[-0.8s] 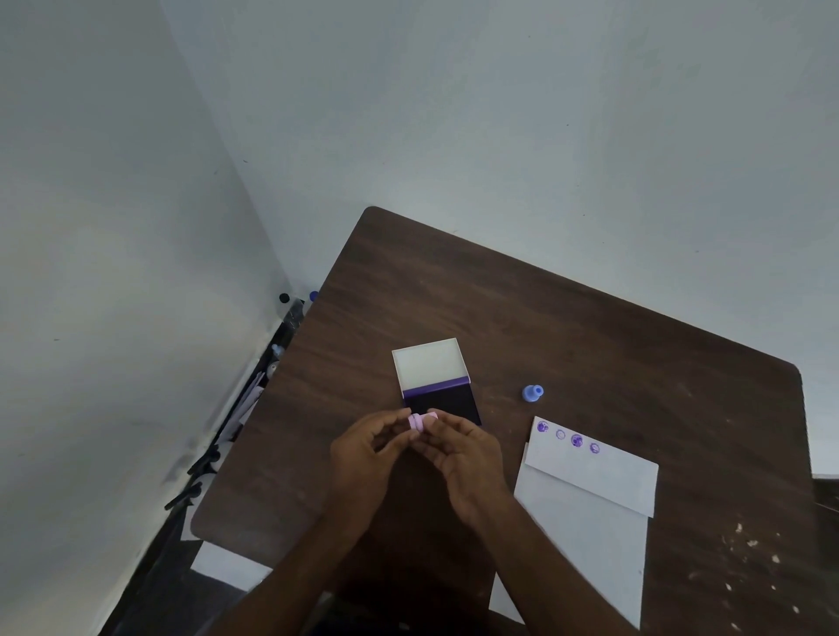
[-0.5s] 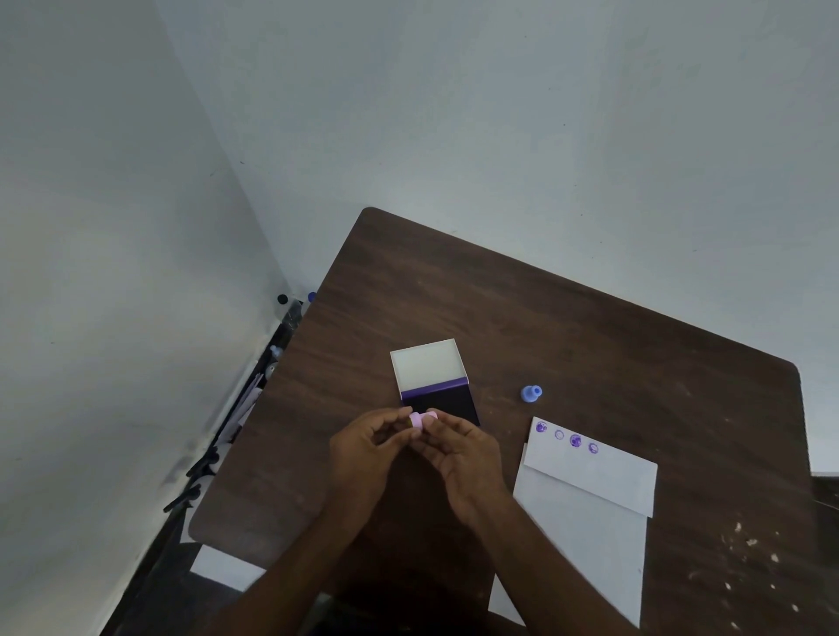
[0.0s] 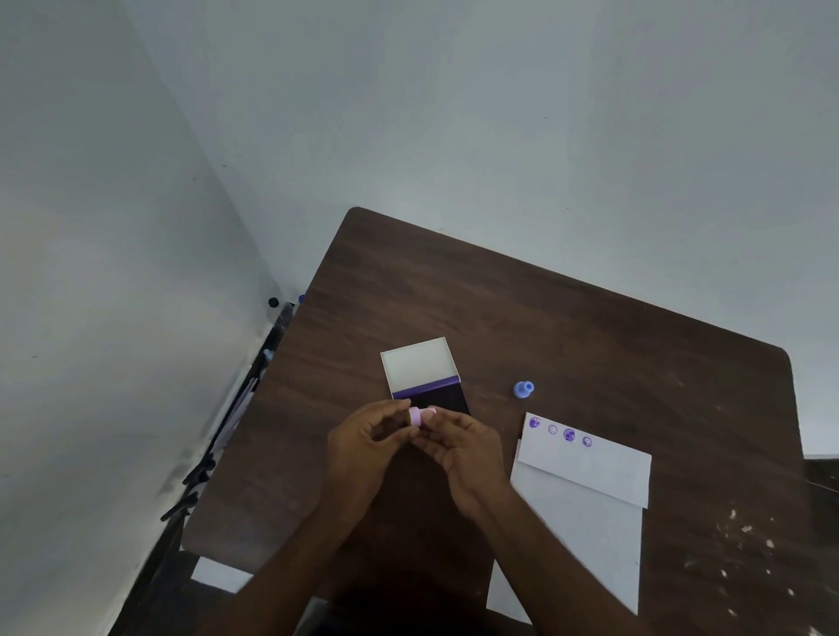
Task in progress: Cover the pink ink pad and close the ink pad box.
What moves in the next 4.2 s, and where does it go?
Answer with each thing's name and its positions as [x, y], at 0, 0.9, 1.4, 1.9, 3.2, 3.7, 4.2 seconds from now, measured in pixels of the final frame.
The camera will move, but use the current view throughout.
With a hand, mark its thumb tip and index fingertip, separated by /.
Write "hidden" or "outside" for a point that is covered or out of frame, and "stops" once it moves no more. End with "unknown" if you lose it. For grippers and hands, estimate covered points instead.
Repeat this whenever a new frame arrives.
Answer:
small pink stamp: [419, 416] [505, 375] stops
white and purple ink pad box: [425, 384] [425, 384] [425, 384] [426, 389] [435, 412] stops
left hand: [414, 429]/[412, 408] [458, 384]/[455, 373] [466, 381]/[463, 371] [391, 387]/[388, 368] [399, 412]/[386, 400] [402, 417]/[395, 403] [410, 410]/[396, 386]
right hand: [423, 415]/[421, 412] [509, 368]/[510, 367] [501, 374]/[509, 361] [461, 369]/[461, 348] [471, 393]/[472, 393] [466, 396]/[470, 394] [471, 389]/[471, 395]

